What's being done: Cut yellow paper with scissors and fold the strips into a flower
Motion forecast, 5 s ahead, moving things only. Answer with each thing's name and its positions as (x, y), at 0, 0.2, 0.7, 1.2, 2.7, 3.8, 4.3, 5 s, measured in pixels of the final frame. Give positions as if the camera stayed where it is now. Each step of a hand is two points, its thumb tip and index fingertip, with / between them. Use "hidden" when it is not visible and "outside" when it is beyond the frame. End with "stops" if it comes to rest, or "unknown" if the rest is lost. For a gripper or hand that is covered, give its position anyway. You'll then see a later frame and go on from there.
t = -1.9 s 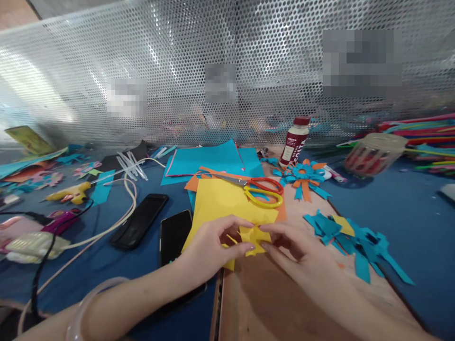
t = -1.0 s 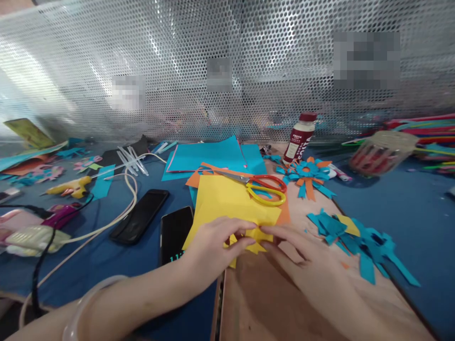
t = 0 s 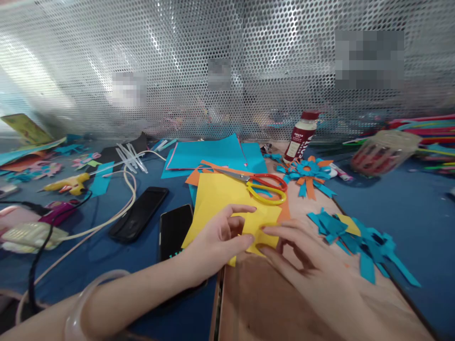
small folded yellow paper piece: (259, 233) (257, 235) (262, 242) (258, 250) (260, 248) (263, 246) (266, 245) (266, 243)
left hand: (260, 235)/(257, 212) (262, 245)/(259, 217) (264, 250)/(264, 223) (262, 248)/(270, 233) (261, 246)/(265, 228) (262, 247)/(263, 248) (265, 262)/(260, 231) (254, 249)/(265, 246)
right hand: (267, 246)/(262, 234) (269, 248)/(264, 234) (272, 248)/(266, 240) (271, 256)/(256, 245) (269, 250)/(261, 250) (266, 246)/(263, 234) (274, 241)/(269, 233) (276, 244)/(266, 235)

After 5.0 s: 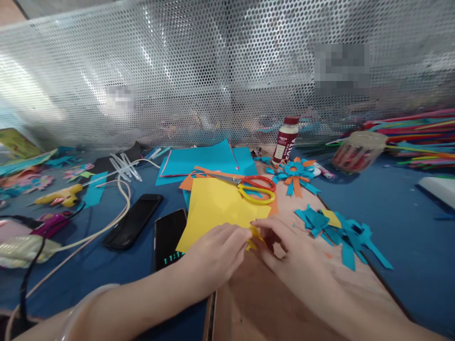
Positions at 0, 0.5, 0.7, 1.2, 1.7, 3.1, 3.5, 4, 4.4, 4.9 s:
left hand: (243, 245)/(253, 242) (240, 242)/(248, 238) (239, 242)/(244, 242) (240, 241)/(242, 245) (244, 247)/(247, 229) (240, 236)/(244, 230) (242, 237)/(246, 232) (243, 242)/(250, 239) (244, 240)/(247, 236) (243, 243)/(248, 240)

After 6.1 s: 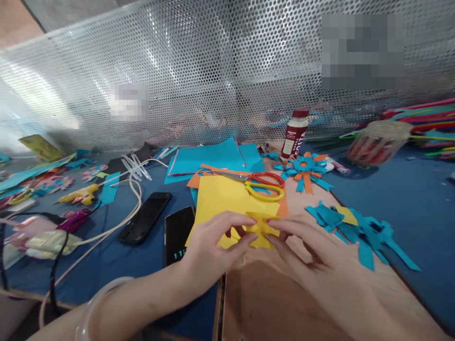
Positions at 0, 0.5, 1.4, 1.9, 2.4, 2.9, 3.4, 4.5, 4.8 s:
left hand: (254, 235)/(255, 226) (250, 238)/(257, 232) (250, 234)/(249, 207) (253, 236)/(254, 214) (259, 238)/(255, 227) (259, 239)/(257, 229) (259, 243)/(263, 235) (263, 242)/(256, 236) (262, 242)/(255, 237)
right hand: (275, 235)/(269, 226) (276, 234)/(266, 233) (270, 234)/(260, 236) (271, 241)/(262, 240) (268, 238)/(261, 234) (273, 236)/(264, 236) (270, 237)/(268, 237) (270, 235)/(271, 245) (270, 239)/(272, 247)

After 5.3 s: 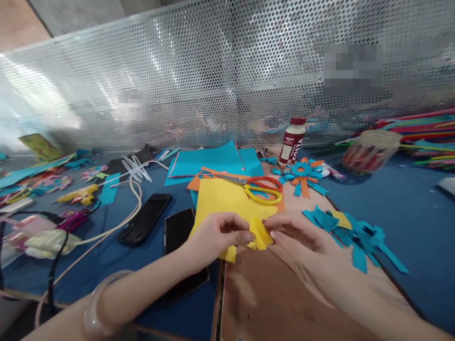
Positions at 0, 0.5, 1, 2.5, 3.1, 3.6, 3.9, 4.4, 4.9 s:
small folded yellow paper piece: (259, 233) (254, 252) (252, 255) (250, 253) (250, 253) (250, 253) (247, 244) (253, 232) (250, 233)
left hand: (259, 240)/(249, 234) (255, 243)/(260, 234) (253, 246)/(257, 248) (239, 244)/(235, 259) unknown
right hand: (273, 233)/(268, 228) (271, 236)/(268, 243) (266, 247)/(259, 251) unknown

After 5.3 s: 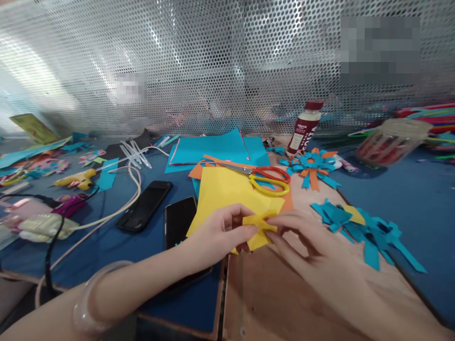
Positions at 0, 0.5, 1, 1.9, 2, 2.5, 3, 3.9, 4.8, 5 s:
small folded yellow paper piece: (259, 230) (258, 235) (260, 234) (264, 241) (264, 242) (267, 242) (269, 230) (267, 229) (268, 222) (269, 222)
left hand: (262, 228)/(258, 224) (264, 236)/(262, 227) (265, 236)/(263, 227) (268, 245)/(270, 237) (270, 245)/(272, 237) (272, 249)/(272, 236) (267, 241)/(266, 224) (263, 225)/(257, 220) (258, 218)/(256, 216) (261, 218)/(255, 217)
right hand: (273, 233)/(267, 225) (272, 237)/(265, 228) (276, 237)/(266, 230) (288, 242)/(269, 235) (287, 247)/(267, 240) (306, 257)/(269, 258) (287, 233)/(279, 221) (272, 229)/(273, 227) stops

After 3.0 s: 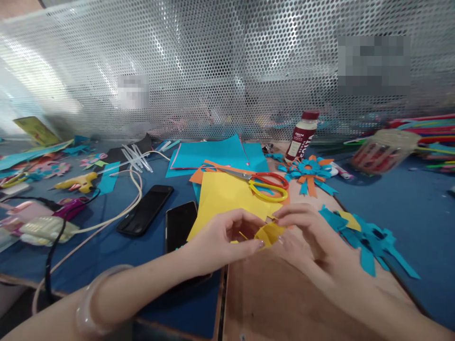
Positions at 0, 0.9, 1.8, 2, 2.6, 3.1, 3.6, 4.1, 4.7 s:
left hand: (266, 246)/(265, 229) (262, 230)/(257, 225) (258, 223)/(255, 221) (260, 223)/(255, 222) (264, 238)/(254, 225) (267, 241)/(254, 226) (261, 221)/(263, 231) (264, 236)/(254, 224) (261, 235)/(254, 217)
right hand: (285, 238)/(277, 226) (271, 234)/(272, 232) (271, 231)/(269, 230) (271, 232)/(271, 229) (272, 235)/(271, 232) (272, 233)/(274, 235) (278, 236)/(269, 235) (276, 236)/(274, 213) (277, 233)/(275, 220)

